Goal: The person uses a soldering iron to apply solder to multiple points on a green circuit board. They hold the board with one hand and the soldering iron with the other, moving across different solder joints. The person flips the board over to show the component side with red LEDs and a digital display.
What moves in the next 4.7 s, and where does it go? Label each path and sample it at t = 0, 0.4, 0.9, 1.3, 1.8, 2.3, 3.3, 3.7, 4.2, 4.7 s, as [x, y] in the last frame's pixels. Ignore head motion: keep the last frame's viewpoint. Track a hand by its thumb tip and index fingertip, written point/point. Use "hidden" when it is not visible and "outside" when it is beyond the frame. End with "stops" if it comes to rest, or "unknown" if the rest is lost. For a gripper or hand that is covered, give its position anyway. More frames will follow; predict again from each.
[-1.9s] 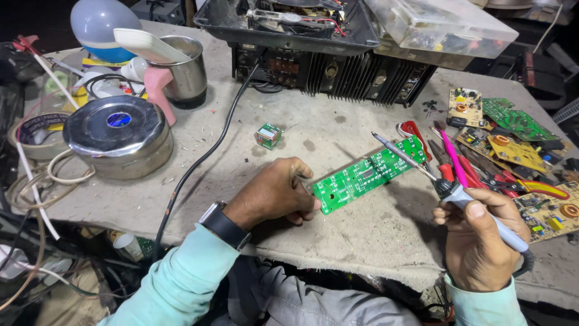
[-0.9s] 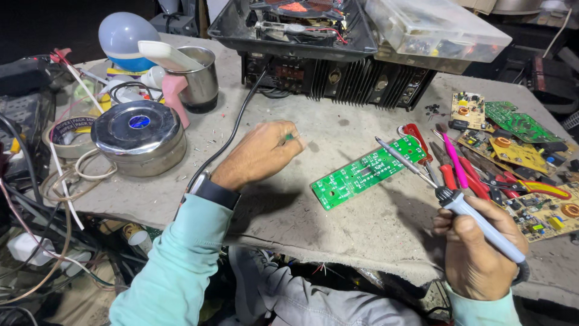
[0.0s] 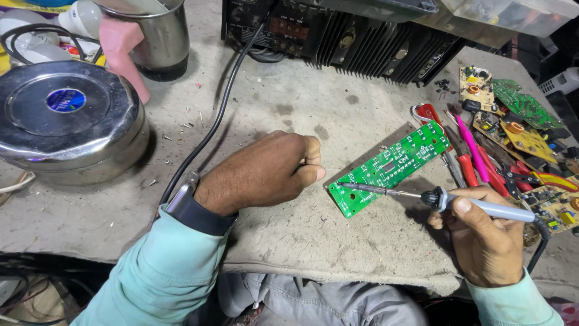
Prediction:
grey-handled soldering iron: [441, 199] [461, 235] [467, 260] [476, 303] outside outside outside [444, 286] [439, 215] [438, 211]
small green solder wire spool: [250, 159] [303, 200] [316, 230] [321, 251] [328, 281] [335, 314] [285, 295] [288, 241] [291, 187] [298, 184]
left hand: [322, 174]/[305, 175] [315, 213]/[312, 216] [316, 242]/[315, 254] [309, 288]/[304, 301] [324, 325]/outside outside [285, 312]/[281, 315] [283, 276]/[278, 273] [293, 197]/[289, 197] [301, 196]/[296, 193]
right hand: [464, 203]/[451, 203] [487, 241]/[471, 238] [495, 268]/[481, 267] [508, 315]/[492, 308] outside outside outside [470, 296]/[462, 301] [464, 217]/[456, 224] [461, 210]/[455, 219]

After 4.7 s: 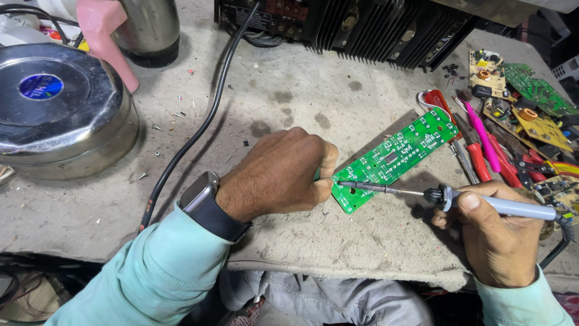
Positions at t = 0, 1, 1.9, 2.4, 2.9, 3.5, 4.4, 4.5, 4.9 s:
grey-handled soldering iron: [446, 197] [431, 176] [405, 128] [380, 134] [377, 144] [383, 151] [392, 151] [396, 151] [398, 146]
small green solder wire spool: [317, 174] [275, 130] [225, 45] [220, 63] hidden hidden hidden hidden hidden
left hand: [320, 185]/[316, 182] [292, 138]/[280, 140] [248, 43]/[241, 56] [242, 72]/[243, 76] [239, 93]/[249, 100] [249, 112]/[243, 116] [258, 107]/[252, 108] [261, 109]/[255, 110] [271, 105]/[268, 106]
right hand: [468, 196]/[462, 204] [453, 180]/[444, 194] [430, 131]/[420, 139] [400, 136]/[393, 151] [398, 139]/[391, 154] [404, 148]/[398, 165] [415, 147]/[410, 163] [416, 149]/[412, 163] [421, 143]/[416, 161]

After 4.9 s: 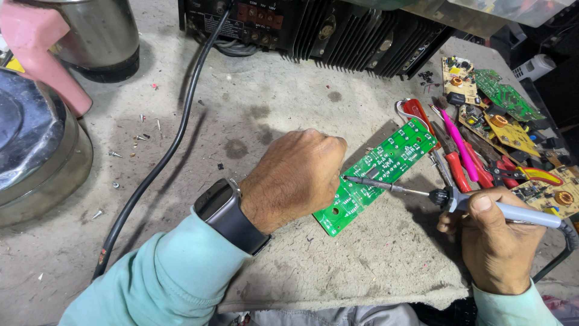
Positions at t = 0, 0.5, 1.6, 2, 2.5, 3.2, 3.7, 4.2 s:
grey-handled soldering iron: [451, 199] [458, 193] [465, 186] [458, 182] [466, 171] [460, 168] [454, 164] [444, 162]
left hand: [328, 167]/[325, 168] [333, 158]/[332, 168] [347, 152]/[339, 158] [344, 153]/[338, 151] [345, 137]/[341, 145] [341, 140]/[336, 143] [340, 135]/[340, 139] [330, 140]/[329, 142]
right hand: [482, 201]/[471, 215] [491, 194]/[477, 208] [494, 187]/[482, 199] [487, 183]/[476, 192] [498, 170]/[484, 185] [488, 166]/[475, 178] [479, 163]/[469, 174] [470, 160]/[460, 170]

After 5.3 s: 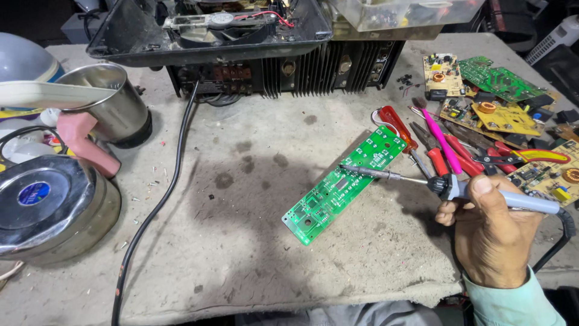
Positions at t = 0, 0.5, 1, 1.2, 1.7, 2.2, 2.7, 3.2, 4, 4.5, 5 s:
grey-handled soldering iron: [451, 187] [428, 174] [412, 164] [412, 163] [430, 172] [430, 172] [434, 178] [439, 184] [443, 194] [445, 205] [459, 200]
small green solder wire spool: hidden hidden hidden [267, 130] [285, 165] [286, 171] [300, 156] hidden hidden hidden hidden
right hand: [483, 184]/[474, 196] [455, 167]/[446, 174] [437, 156]/[429, 167] [434, 157]/[428, 168] [452, 164]/[446, 176] [450, 166]/[446, 177] [455, 172]/[451, 183] [459, 179]/[457, 190] [465, 190]/[462, 205] [467, 203]/[465, 215] [484, 199]/[477, 211]

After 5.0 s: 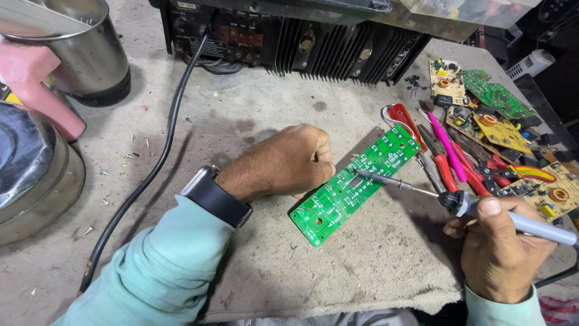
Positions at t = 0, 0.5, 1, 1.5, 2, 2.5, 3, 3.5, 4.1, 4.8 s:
long green circuit board: [356, 184] [356, 184] [356, 184] [356, 184] [356, 184] [356, 184] [356, 184] [356, 184] [340, 197] [324, 226]
grey-handled soldering iron: [461, 204] [448, 206] [448, 204] [454, 197] [454, 202] [457, 203] [467, 210] outside [501, 249] [506, 250]
small green solder wire spool: hidden hidden hidden hidden hidden hidden [325, 180] [322, 179] [293, 174] [274, 168]
left hand: [325, 172]/[318, 176] [328, 173]/[320, 177] [327, 180]/[320, 182] [331, 185]/[323, 185] [328, 185]/[323, 186] [331, 190]/[324, 190] [337, 192]/[329, 193] [337, 192]/[331, 194] [303, 209]/[325, 168] [270, 190]/[299, 164]
right hand: [489, 205]/[477, 216] [476, 206]/[464, 217] [476, 203]/[464, 209] [480, 193]/[469, 202] [482, 198]/[472, 207] [483, 200]/[472, 209] [490, 214]/[481, 209] outside [530, 268]/[517, 258] [536, 273]/[520, 268]

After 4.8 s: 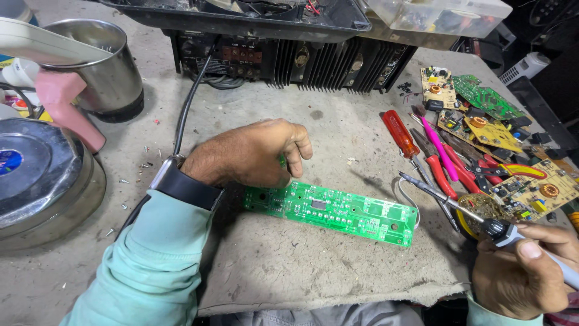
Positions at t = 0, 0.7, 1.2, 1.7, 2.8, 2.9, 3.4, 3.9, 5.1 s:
grey-handled soldering iron: [505, 234] [473, 215] [456, 223] [456, 225] [447, 238] [448, 239] [447, 242] [484, 241] [455, 261]
small green solder wire spool: [282, 161] [298, 164] [310, 167] [318, 170] [323, 175] [324, 176] [328, 181] [323, 175] [339, 192]
left hand: [278, 181]/[304, 158] [305, 153]/[291, 162] [316, 184]/[311, 185] [317, 182]/[313, 183] [325, 193]/[321, 187] [327, 192]/[322, 187] [325, 186]/[321, 188] [327, 190]/[321, 183] [333, 196]/[329, 203]
right hand: [535, 253]/[520, 251] [505, 230]/[494, 226] [484, 234]/[475, 227] [481, 232]/[470, 234] [473, 236]/[464, 239] [471, 239]/[462, 241] [473, 245]/[470, 244] [515, 247]/[496, 250] [484, 266]/[476, 268]

